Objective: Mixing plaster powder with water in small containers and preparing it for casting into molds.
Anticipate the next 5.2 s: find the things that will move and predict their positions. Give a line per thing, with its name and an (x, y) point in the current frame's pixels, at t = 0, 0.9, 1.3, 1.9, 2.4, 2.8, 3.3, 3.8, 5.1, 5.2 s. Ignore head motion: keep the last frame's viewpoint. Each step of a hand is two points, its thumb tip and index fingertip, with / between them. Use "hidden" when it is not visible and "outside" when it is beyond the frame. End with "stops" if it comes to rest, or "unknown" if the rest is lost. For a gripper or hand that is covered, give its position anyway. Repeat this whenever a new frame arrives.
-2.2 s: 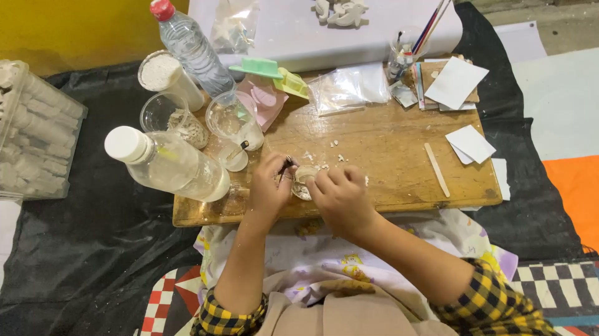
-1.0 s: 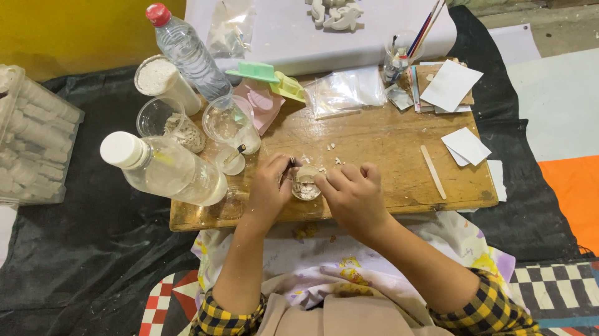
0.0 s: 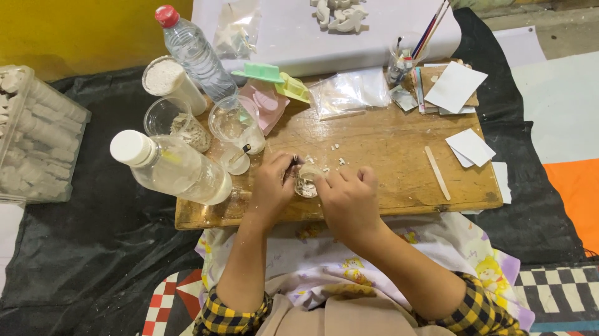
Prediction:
wooden craft stick: hidden (305, 179) (313, 175) (309, 183) (309, 189) (315, 186) (314, 181) stops
left hand: (297, 167)/(304, 166) (292, 165)/(298, 165) (300, 169)/(305, 169) (294, 173)/(301, 170) (293, 169)/(300, 170) (296, 169)/(302, 167) (304, 162)/(310, 159) (304, 164)/(312, 160) (300, 154)/(305, 156) (300, 155)/(305, 156)
right hand: (327, 183)/(325, 188) (323, 188)/(318, 184) (331, 183)/(326, 182) (319, 197)/(318, 193) (315, 206)/(320, 204) (328, 199)/(331, 203) (331, 190)/(324, 188) (330, 182)/(325, 184) (331, 187)/(327, 187) (331, 187)/(328, 187)

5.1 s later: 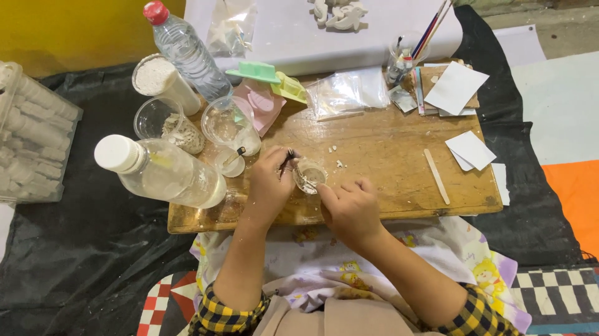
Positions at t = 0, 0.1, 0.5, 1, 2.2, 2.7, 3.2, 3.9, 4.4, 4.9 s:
left hand: (295, 159)/(301, 160) (295, 160)/(301, 161) (299, 163)/(305, 164) (299, 169)/(304, 167) (288, 161)/(295, 164) (289, 161)/(295, 166) (291, 164)/(298, 167) (280, 163)/(291, 167) (278, 170)/(287, 177) (286, 171)/(293, 178)
right hand: (327, 193)/(323, 193) (327, 192)/(324, 191) (319, 182)/(317, 188) (331, 194)/(327, 193) (331, 184)/(321, 187) (328, 178)/(322, 185) (322, 180)/(317, 185) (330, 179)/(325, 179) (331, 189)/(328, 191) (330, 192)/(324, 190)

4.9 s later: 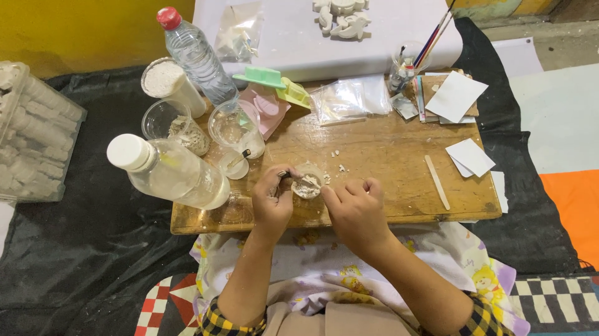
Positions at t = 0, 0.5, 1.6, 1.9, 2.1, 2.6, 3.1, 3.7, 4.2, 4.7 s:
plaster-coated stick with black binder clip: (296, 178) (293, 183) (286, 178) (287, 178) (284, 179) (280, 185) (284, 186) (285, 191) (249, 162) (236, 166)
wooden craft stick: (314, 185) (314, 189) (327, 182) (317, 191) (325, 188) (314, 188) stops
left hand: (291, 173)/(298, 179) (287, 183)/(293, 191) (272, 174)/(275, 172) (276, 171)/(275, 174) (270, 172)/(272, 175) (271, 181)/(273, 184) (274, 186)/(275, 190) (273, 193)/(276, 198) (238, 169)/(248, 162) (310, 212)/(280, 183)
right hand: (333, 195)/(327, 193) (330, 204)/(322, 198) (349, 198)/(340, 190) (336, 209)/(328, 203) (344, 209)/(336, 200) (336, 206)/(325, 201) (342, 200)/(330, 195) (346, 196)/(333, 192) (346, 201)/(330, 198) (341, 195)/(334, 195)

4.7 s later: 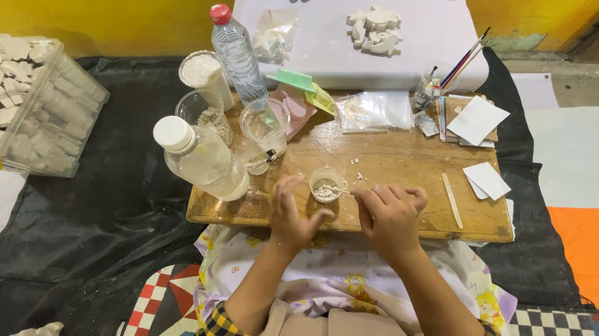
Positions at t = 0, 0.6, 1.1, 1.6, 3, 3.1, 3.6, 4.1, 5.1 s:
small clear plastic mixing cup: (327, 185) (326, 190) (326, 190) (325, 188) (327, 189) (326, 189) (326, 191) (321, 197) (330, 197)
wooden craft stick: (340, 189) (331, 181) (327, 177) (325, 176) (328, 175) (325, 172) (324, 178) (330, 180) (340, 184)
left hand: (331, 212)/(304, 181) (329, 211)/(325, 180) (328, 209)/(323, 177) (327, 209)/(322, 174) (329, 211)/(318, 174) (328, 211)/(317, 174) (333, 211)/(320, 178) (332, 215)/(322, 181) (328, 216)/(326, 187)
right hand: (363, 199)/(357, 198) (355, 179)/(352, 185) (338, 174)/(338, 184) (336, 173)/(338, 182) (356, 166)/(350, 172) (345, 166)/(340, 174) (343, 158)/(337, 168) (333, 183)/(323, 191) (361, 182)/(355, 190)

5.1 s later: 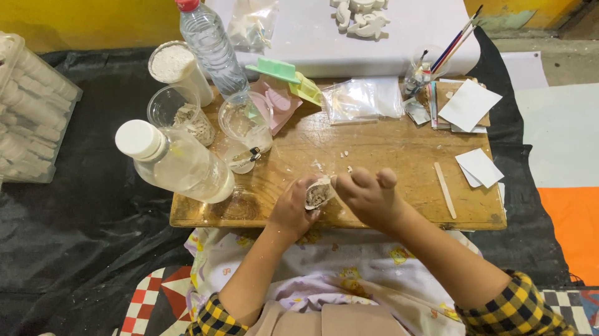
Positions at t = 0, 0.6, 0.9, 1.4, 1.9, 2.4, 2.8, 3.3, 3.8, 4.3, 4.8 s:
small clear plastic mixing cup: (319, 193) (323, 197) (324, 195) (323, 194) (322, 194) (104, 270) (91, 127) (159, 103) (169, 101) (174, 110) (164, 104)
wooden craft stick: (328, 180) (334, 197) (338, 200) (354, 204) (374, 193) (428, 166) (423, 167) (419, 167) stops
left hand: (318, 212)/(314, 183) (321, 209)/(318, 183) (328, 212)/(318, 181) (323, 209)/(315, 182) (322, 206)/(315, 181) (160, 264)/(80, 245) (96, 133)/(78, 116) (173, 115)/(157, 89) (177, 103)/(166, 85) (176, 103)/(165, 92) (169, 95)/(158, 87)
right hand: (350, 177)/(345, 186) (351, 200)/(351, 204) (361, 212)/(355, 214) (383, 221)/(374, 218) (394, 194)/(393, 194) (448, 176)/(443, 176) (445, 175)/(440, 173) (441, 174)/(437, 175) stops

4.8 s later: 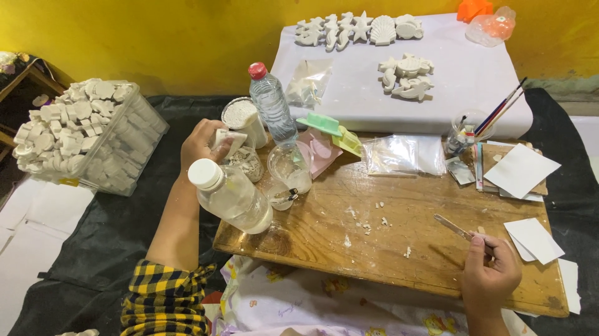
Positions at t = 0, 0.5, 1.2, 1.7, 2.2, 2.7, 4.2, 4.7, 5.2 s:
small clear plastic mixing cup: (228, 144) (228, 139) (112, 216) (340, 246) (335, 246) (331, 247) (324, 242) (330, 242) (327, 246)
wooden craft stick: (454, 228) (453, 227) (460, 225) (420, 234) (347, 242) (342, 242) hidden (337, 225) hidden
left hand: (233, 138)/(226, 130) (234, 142)/(222, 124) (80, 261)/(127, 193) (349, 259)/(340, 227) (347, 254)/(336, 228) (346, 253)/(333, 228) (339, 249)/(332, 225) (345, 259)/(334, 225) (345, 271)/(335, 230)
right hand: (479, 236)/(472, 237) (479, 237)/(471, 237) (483, 235)/(477, 237) (444, 247)/(437, 247) (365, 258)/(357, 256) (360, 259)/(353, 251) (339, 234)/(335, 243) (361, 218)/(353, 222) (343, 228)/(333, 233)

